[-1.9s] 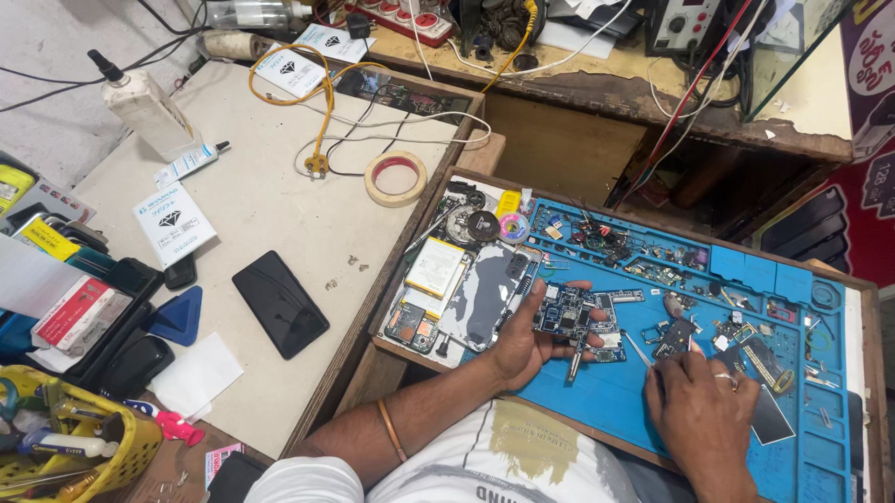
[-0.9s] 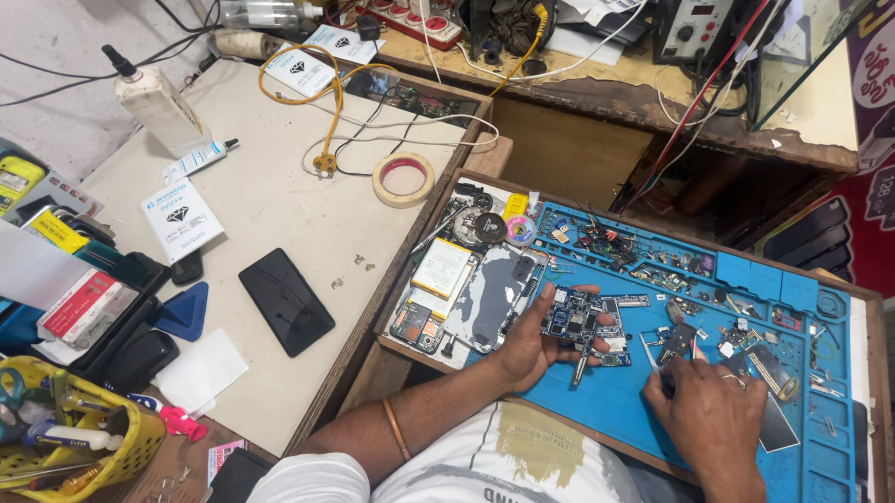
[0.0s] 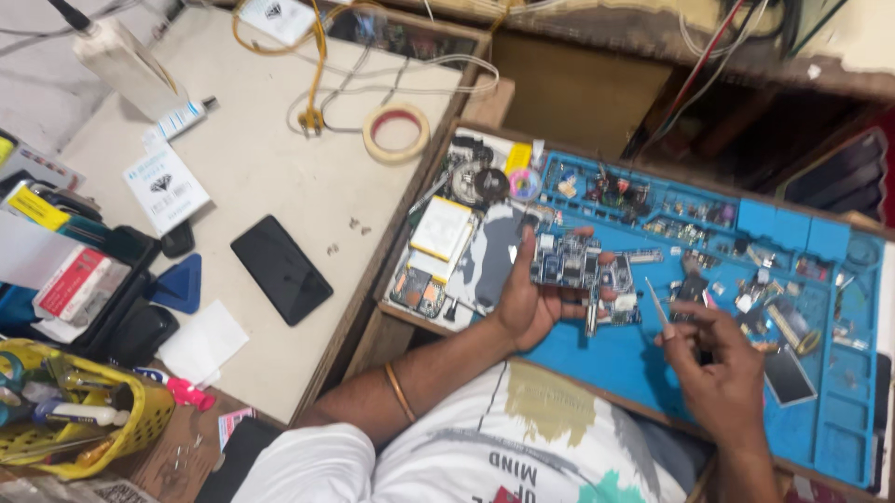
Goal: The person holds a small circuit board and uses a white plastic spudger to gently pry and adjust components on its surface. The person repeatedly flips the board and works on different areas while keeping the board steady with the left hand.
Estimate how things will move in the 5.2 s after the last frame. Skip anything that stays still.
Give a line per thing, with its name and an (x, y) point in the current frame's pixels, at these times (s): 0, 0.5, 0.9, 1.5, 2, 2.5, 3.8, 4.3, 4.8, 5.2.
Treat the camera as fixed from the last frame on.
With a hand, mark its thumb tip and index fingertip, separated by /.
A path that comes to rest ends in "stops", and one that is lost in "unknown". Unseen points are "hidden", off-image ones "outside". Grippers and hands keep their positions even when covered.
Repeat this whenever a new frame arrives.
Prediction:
small blue circuit board: (569, 263) (587, 283) (586, 282) (582, 280) (579, 278) (583, 281) (588, 278) (585, 280) stops
thin silver-white spudger (tweezer-like tool): (664, 319) (653, 350) (660, 341) (645, 350) (641, 353) (645, 341) (645, 355) (650, 351) (649, 350) (634, 352)
left hand: (520, 230)/(588, 233) (549, 241)/(618, 253) (551, 238)/(619, 253) (544, 238)/(610, 250) (539, 237)/(604, 248) (551, 241)/(611, 252) (575, 261)/(589, 233) (570, 255)/(601, 237) (549, 243)/(610, 245) (547, 244)/(612, 249)
right hand: (671, 335)/(676, 313) (663, 356)/(656, 346) (644, 329)/(644, 312) (629, 337)/(629, 318) (624, 339)/(623, 318) (633, 337)/(633, 316) (629, 338)/(627, 328) (631, 332)/(630, 318) (629, 336)/(628, 318) (613, 339)/(619, 319)

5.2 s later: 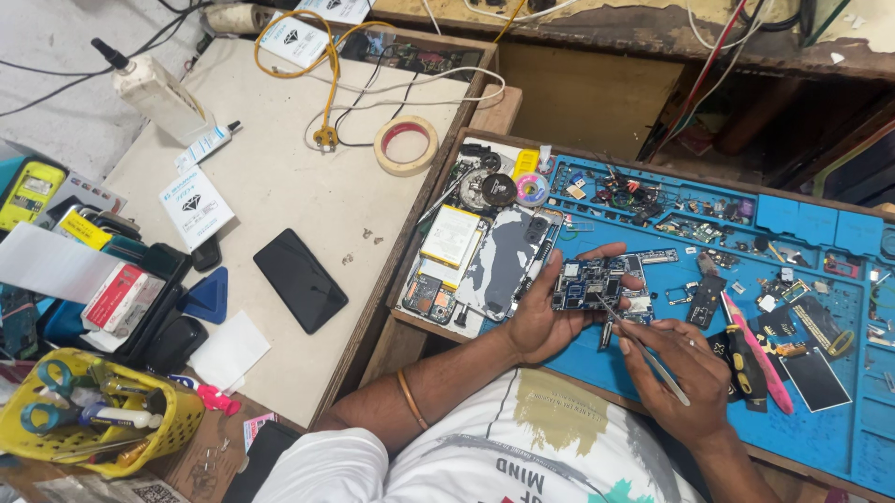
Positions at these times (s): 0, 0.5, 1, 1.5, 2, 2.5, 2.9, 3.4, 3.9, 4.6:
small blue circuit board: (589, 286) (590, 284) (588, 280) (593, 280) (587, 292) (592, 308) (587, 289) (596, 301) (589, 289) (586, 286)
thin silver-white spudger (tweezer-like tool): (647, 355) (646, 356) (643, 358) (624, 353) (663, 351) (677, 345) (669, 353) (672, 349) (665, 356) (645, 356)
left hand: (552, 248)/(620, 249) (553, 254)/(617, 247) (546, 260)/(611, 241) (551, 262)/(614, 241) (549, 251)/(628, 270) (565, 265)/(632, 290) (548, 250)/(622, 259) (588, 292)/(631, 265) (582, 268)/(614, 251) (546, 252)/(608, 244)
right hand: (625, 342)/(629, 321) (623, 338)/(625, 322) (623, 339)/(626, 325) (608, 340)/(609, 321) (630, 336)/(634, 319) (642, 333)/(639, 324) (638, 334)/(639, 314) (643, 329)/(642, 314) (629, 332)/(632, 315) (612, 337)/(614, 321)

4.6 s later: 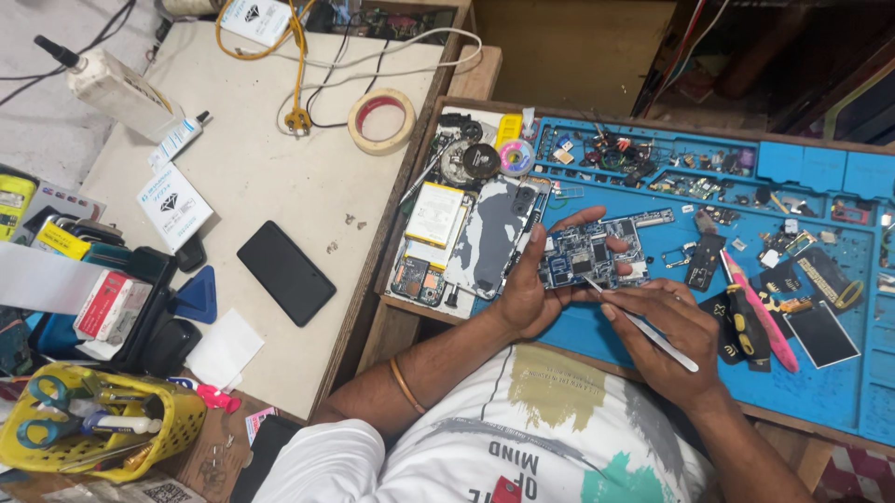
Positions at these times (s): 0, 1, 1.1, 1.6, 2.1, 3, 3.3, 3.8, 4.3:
small blue circuit board: (578, 257) (587, 260) (590, 256) (610, 243) (616, 247) (616, 235) (619, 233) (611, 234) (611, 241)
thin silver-white spudger (tweezer-like tool): (642, 326) (662, 331) (668, 327) (698, 320) (697, 320) (714, 313) (711, 312) (702, 310) (688, 314)
left hand: (534, 225)/(600, 212) (551, 222)/(599, 225) (549, 221)/(598, 225) (563, 230)/(586, 206) (568, 232)/(593, 211) (559, 229)/(586, 210) (566, 233)/(586, 233) (561, 227)/(582, 231) (559, 227)/(583, 234)
right hand: (607, 309)/(608, 292) (623, 309)/(622, 307) (628, 302)/(624, 302) (660, 288)/(643, 291) (654, 289)/(640, 294) (674, 277)/(653, 274) (669, 280)/(652, 276) (660, 295)/(636, 281) (647, 307)/(633, 295)

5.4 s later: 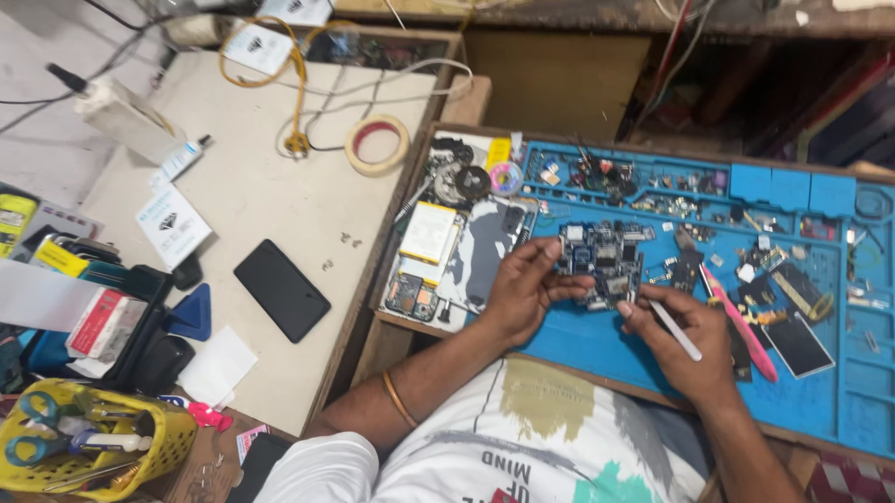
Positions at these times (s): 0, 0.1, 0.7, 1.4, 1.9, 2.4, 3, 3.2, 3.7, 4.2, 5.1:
small blue circuit board: (598, 251) (600, 252) (606, 262) (607, 260) (614, 276) (617, 287) (607, 275) (604, 264) (606, 260) (609, 263) (604, 272)
thin silver-white spudger (tweezer-like tool): (667, 321) (661, 320) (669, 319) (671, 323) (700, 300) (678, 299) (698, 300) (673, 332) (669, 329) (676, 322) (667, 332)
left hand: (550, 245)/(566, 247) (556, 250)/(569, 251) (562, 261)/(574, 264) (564, 257)/(581, 261) (569, 266)/(583, 274) (579, 276)/(593, 281) (566, 259)/(582, 267) (559, 253)/(575, 259) (561, 255)/(577, 256) (568, 264)/(577, 271) (565, 259)/(575, 272)
right hand: (629, 311)/(633, 291) (628, 311)/(632, 294) (638, 313)/(640, 294) (641, 316)/(639, 300) (682, 295)/(678, 274) (662, 295)/(665, 280) (681, 292)/(674, 277) (645, 304)/(646, 294) (632, 311)/(640, 305) (646, 301)/(654, 293) (632, 309)/(639, 304)

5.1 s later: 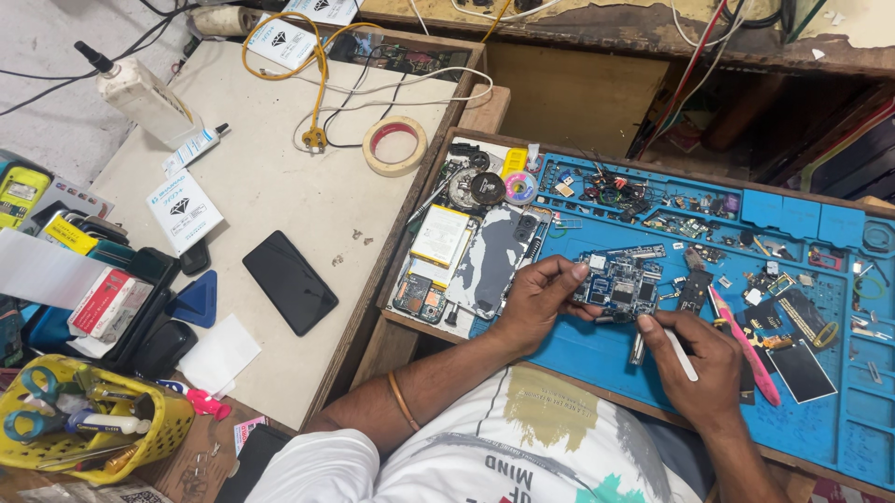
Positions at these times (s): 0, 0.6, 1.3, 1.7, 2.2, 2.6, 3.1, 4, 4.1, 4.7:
small blue circuit board: (617, 285) (613, 276) (618, 282) (617, 282) (619, 276) (618, 269) (616, 267) (605, 288) (603, 287) (583, 283)
left hand: (579, 269)/(587, 284) (573, 268)/(581, 281) (582, 281)/(591, 291) (586, 288)/(599, 297) (580, 276)/(594, 286) (573, 268)/(593, 276) (575, 271)/(588, 275) (578, 296)/(608, 258) (578, 295)/(610, 268) (555, 276)/(612, 263)
right hand: (643, 323)/(650, 319) (635, 330)/(647, 326) (653, 322)/(655, 315) (649, 323)/(652, 314) (649, 324)/(654, 315) (649, 325)/(657, 312) (650, 322)/(657, 314) (641, 334)/(639, 324) (641, 335)/(638, 325) (630, 343)/(626, 331)

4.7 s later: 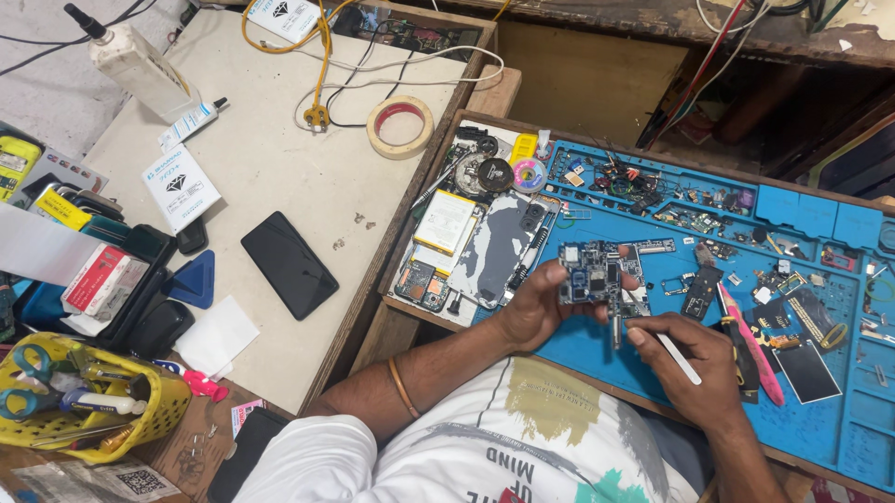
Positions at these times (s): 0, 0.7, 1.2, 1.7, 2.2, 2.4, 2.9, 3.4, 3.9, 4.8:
small blue circuit board: (590, 274) (581, 266) (583, 253) (603, 266) (600, 260) (603, 257) (602, 266) (602, 263) (603, 266) (611, 286)
thin silver-white spudger (tweezer-like tool): (671, 351) (679, 334) (684, 326) (658, 329) (654, 329) (656, 331) (653, 341) (661, 336) (632, 338) (662, 347)
left hand: (562, 267)/(621, 255) (546, 239)/(615, 266) (537, 230)/(612, 247) (562, 241)/(628, 262) (560, 241)/(625, 255) (566, 252)/(622, 255) (603, 309)/(607, 229) (573, 266)/(615, 248) (579, 276)/(612, 240) (573, 257)/(625, 293)
right hand: (635, 336)/(631, 324) (655, 322)/(644, 312) (678, 326)/(686, 301) (650, 328)/(648, 305) (650, 330)/(645, 309) (648, 330)/(643, 307) (645, 335)/(639, 312) (656, 334)/(653, 313) (622, 336)/(623, 316) (646, 336)/(649, 322)

